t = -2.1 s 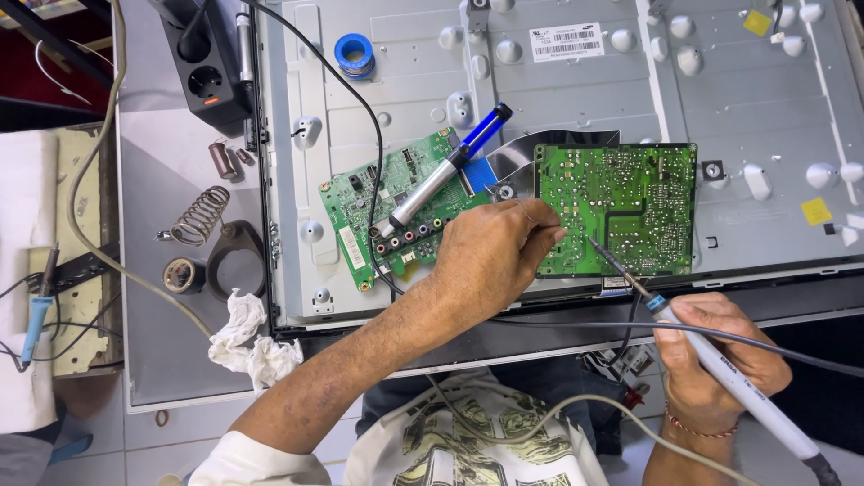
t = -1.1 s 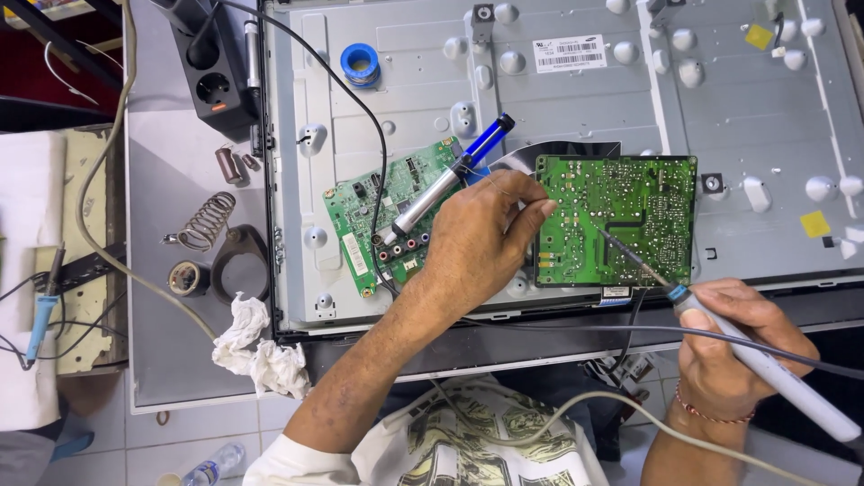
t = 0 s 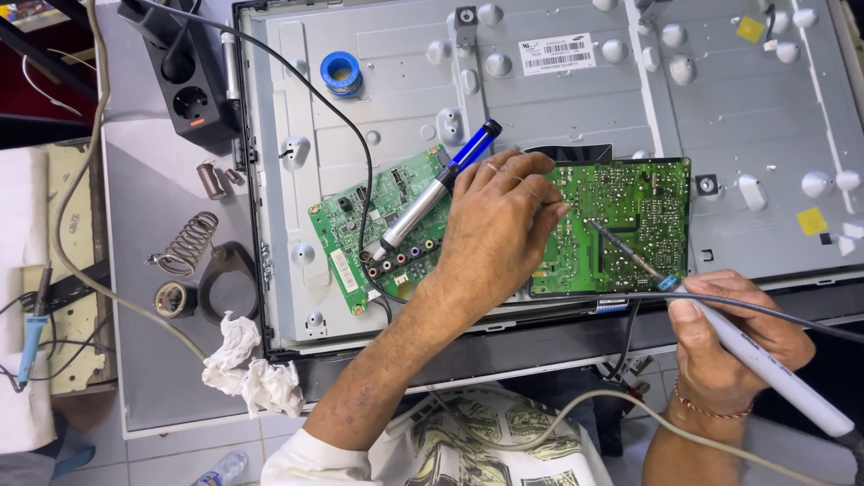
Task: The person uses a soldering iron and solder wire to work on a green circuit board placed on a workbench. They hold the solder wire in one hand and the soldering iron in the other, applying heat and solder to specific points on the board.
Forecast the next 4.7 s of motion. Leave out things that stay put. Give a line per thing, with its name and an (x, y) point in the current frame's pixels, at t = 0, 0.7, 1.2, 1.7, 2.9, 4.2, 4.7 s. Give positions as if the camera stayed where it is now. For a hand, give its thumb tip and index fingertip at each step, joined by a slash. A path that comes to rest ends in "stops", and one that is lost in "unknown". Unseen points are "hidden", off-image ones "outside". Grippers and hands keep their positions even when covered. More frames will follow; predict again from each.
soldering iron with grey handle: (715, 324) (704, 313) stops
right hand: (673, 297)/(696, 286) (663, 288)/(685, 276) (661, 290)/(681, 274) (658, 285)/(678, 274) (661, 291)/(680, 275) stops

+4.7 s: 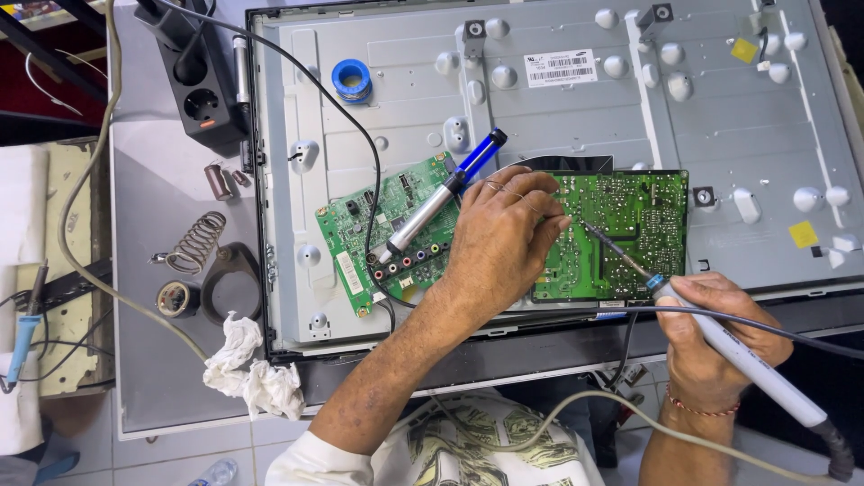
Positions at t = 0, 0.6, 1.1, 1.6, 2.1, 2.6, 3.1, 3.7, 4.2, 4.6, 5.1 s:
soldering iron with grey handle: (703, 321) (700, 319) (701, 319) (702, 320) (702, 319) (705, 323) (708, 322) (729, 323) (730, 324) (728, 335) (740, 325)
thin piece of solder wire: (518, 194) (514, 194) (514, 195) (514, 196) (514, 195) (514, 196) (514, 195) (519, 201) (509, 215) (524, 190) (531, 144)
left hand: (567, 222)/(560, 216) (564, 218)/(558, 211) (562, 219)/(557, 211) (564, 219)/(557, 210) (565, 219)/(557, 210) (564, 219)/(557, 210) (566, 217)/(557, 210) (563, 211)/(552, 205) (558, 223)/(541, 222) (576, 221)/(561, 219) (573, 199)/(559, 194)
right hand: (663, 298)/(679, 285) (659, 293)/(677, 283) (661, 291)/(678, 283) (661, 296)/(678, 284) (660, 292)/(681, 284) (667, 300)/(682, 288) (670, 298)/(686, 286) (711, 309)/(739, 304) (722, 315)/(738, 303) (712, 326)/(729, 315) (721, 313)/(725, 300)

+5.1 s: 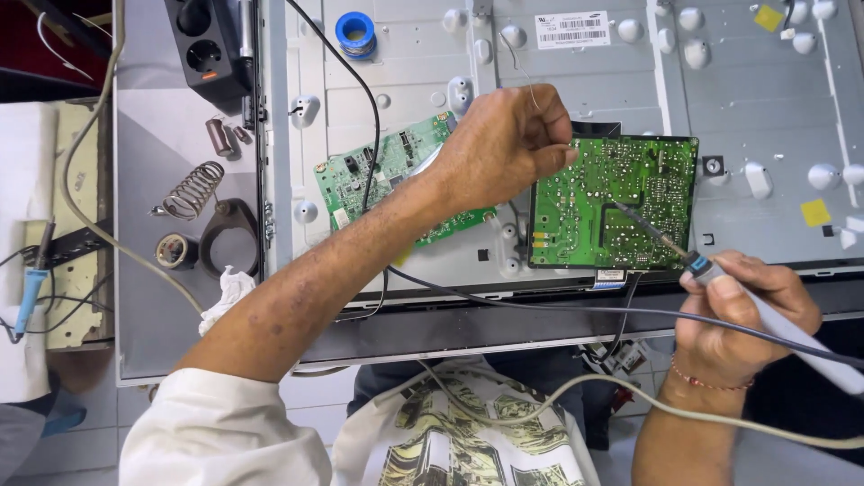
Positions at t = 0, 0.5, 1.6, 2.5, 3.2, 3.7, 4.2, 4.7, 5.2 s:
soldering iron with grey handle: (740, 297) (753, 200) (739, 195) (738, 196) (739, 196) (753, 197) (742, 194) stops
left hand: (574, 157)/(560, 150) (563, 148)/(559, 142) stops
right hand: (721, 284)/(727, 272) (746, 195)/(746, 186) (719, 187)/(722, 177) (722, 188)/(725, 177) (721, 191)/(722, 180) (747, 198)/(736, 181) (721, 187)/(726, 175) stops

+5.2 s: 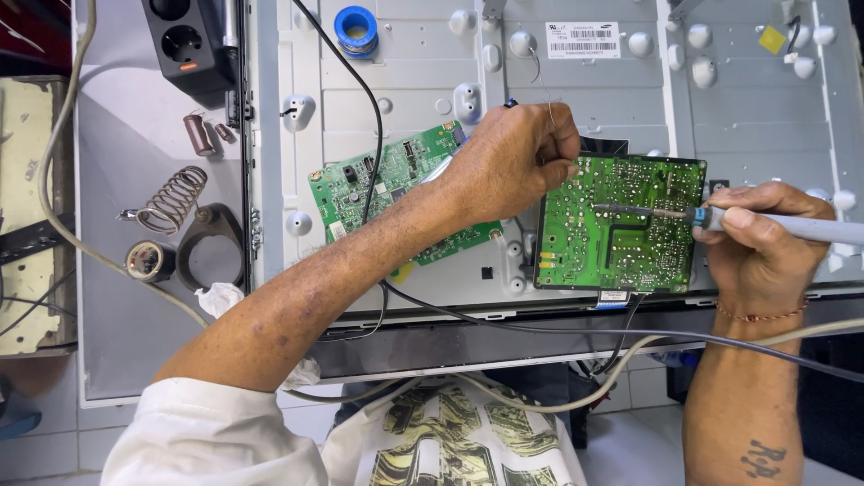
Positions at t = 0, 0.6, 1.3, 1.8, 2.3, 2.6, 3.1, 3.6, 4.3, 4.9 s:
soldering iron with grey handle: (745, 221) (753, 225) (745, 223) (745, 222) (746, 222) (745, 222) (749, 221) (746, 221) (749, 221) (777, 246)
thin piece of solder wire: (551, 112) (551, 113) (551, 113) (551, 113) (552, 114) (551, 114) (550, 114) (550, 114) (550, 113) (540, 97)
left hand: (571, 169)/(567, 164) (573, 170)/(569, 167) (574, 171)/(568, 166) (573, 170)/(569, 165) (573, 170)/(569, 165) (572, 169)/(568, 165) (572, 170)/(569, 165) (573, 168)/(568, 165) (573, 168)/(567, 165) (578, 151)/(573, 146)
right hand: (727, 215)/(730, 201) (735, 217)/(738, 206) (723, 214)/(728, 203) (722, 214)/(728, 203) (722, 214)/(727, 203) (721, 215)/(728, 204) (726, 212)/(731, 201) (723, 216)/(728, 204) (727, 214)/(730, 201) (769, 241)/(768, 231)

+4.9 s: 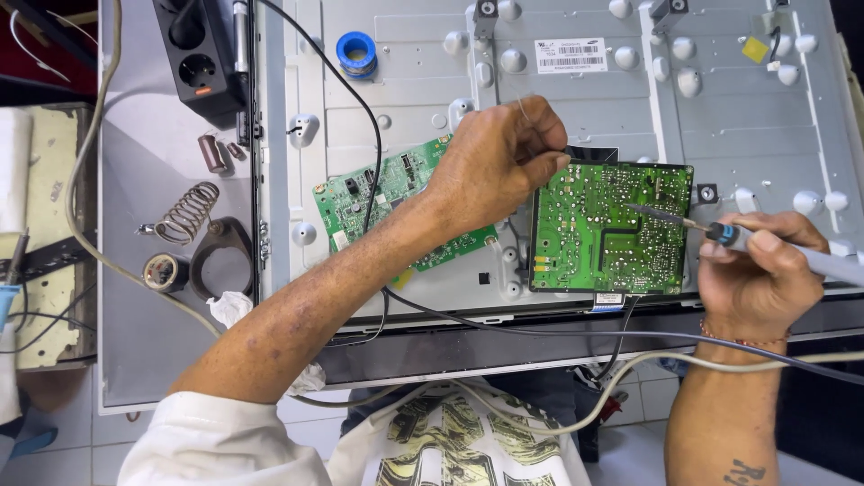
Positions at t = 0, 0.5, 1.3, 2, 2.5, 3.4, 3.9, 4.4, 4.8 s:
soldering iron with grey handle: (763, 246) (748, 268) (737, 261) (735, 250) (730, 243) (730, 237) (728, 237) (741, 244) (733, 240)
thin piece of solder wire: (524, 111) (510, 121) (545, 160) (548, 161) (549, 161) (549, 160) (545, 156) (481, 93) (430, 177)
left hand: (561, 160)/(556, 155) (563, 165)/(558, 141) (569, 198)/(571, 178) (570, 200)/(571, 180) (569, 197)/(572, 178) (571, 196)/(571, 174) (572, 194)/(570, 171) (550, 132)/(549, 107) (494, 207)/(488, 182)
right hand: (755, 241)/(753, 231) (734, 258)/(740, 250) (711, 249)/(716, 236) (711, 241)/(712, 229) (705, 234)/(710, 220) (704, 226)/(708, 216) (704, 227)/(710, 217) (717, 233)/(720, 218) (712, 229)/(712, 217)

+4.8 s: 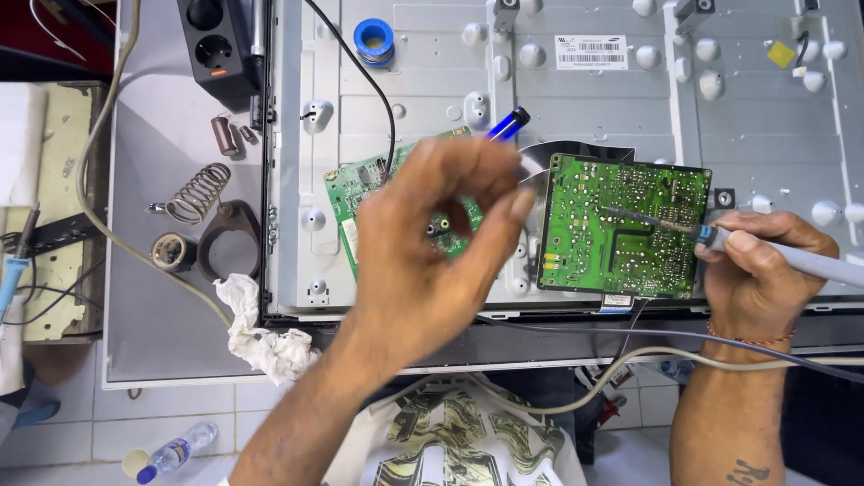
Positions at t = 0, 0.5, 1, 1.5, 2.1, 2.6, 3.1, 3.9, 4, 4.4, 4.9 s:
soldering iron with grey handle: (753, 248) (749, 246) (748, 244) (748, 242) (752, 239) (757, 240) (756, 245) (765, 293) (758, 294) (752, 294) (761, 287)
thin piece of solder wire: (452, 165) (451, 407) (446, 370) (446, 368) (446, 367) (445, 366) (446, 365) (446, 363) (449, 364) (429, 399) (572, 195)
left hand: (516, 200)/(511, 173) (498, 382)/(492, 383) (485, 361)/(484, 358) (484, 358)/(481, 355) (483, 358)/(479, 355) (480, 357)/(478, 355) (483, 357)/(479, 354) (488, 358)/(483, 353) (491, 360)/(483, 354) (501, 376)/(499, 382) (597, 204)/(598, 186)
right hand: (732, 236)/(733, 223) (726, 232)/(731, 222) (726, 232)/(731, 220) (726, 229)/(732, 219) (727, 231)/(739, 217) (743, 234)/(748, 221) (737, 238)/(741, 223) (749, 279)/(753, 275) (740, 279)/(747, 272) (731, 274)/(739, 271) (737, 266)/(749, 254)

